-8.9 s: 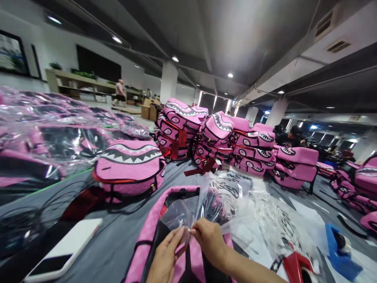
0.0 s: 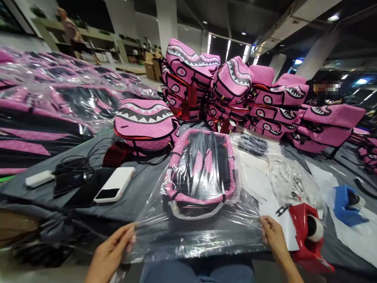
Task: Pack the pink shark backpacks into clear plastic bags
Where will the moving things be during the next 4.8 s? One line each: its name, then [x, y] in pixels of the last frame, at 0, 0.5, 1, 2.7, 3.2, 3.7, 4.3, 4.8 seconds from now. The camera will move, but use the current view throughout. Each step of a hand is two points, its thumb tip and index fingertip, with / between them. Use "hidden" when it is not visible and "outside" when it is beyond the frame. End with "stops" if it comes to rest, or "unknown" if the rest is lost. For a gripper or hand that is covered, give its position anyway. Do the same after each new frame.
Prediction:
clear plastic bag: [199, 197] [196, 192] [198, 185] hidden hidden [202, 176] [201, 178] [201, 182]
right hand: [256, 215]/[257, 221] [262, 227]/[263, 228] [265, 206]/[258, 210] [341, 257]/[330, 266] [324, 252]/[322, 261] [264, 233]/[259, 242] [219, 191]/[222, 184] [212, 222]/[209, 201]

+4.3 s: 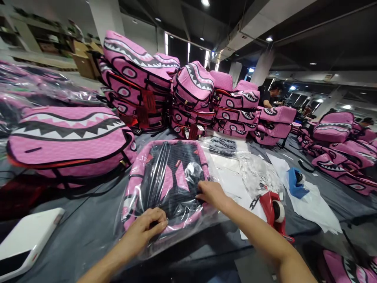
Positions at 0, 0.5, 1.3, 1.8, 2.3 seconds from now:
left hand: [169, 221]/[160, 232] [136, 236]/[135, 234] [138, 231]/[135, 240] [141, 226]/[140, 233] [141, 226]/[141, 233]
right hand: [194, 203]/[196, 194] [190, 240]/[183, 218] [289, 229]/[287, 232] [290, 232]/[291, 236] [233, 236]/[237, 247]

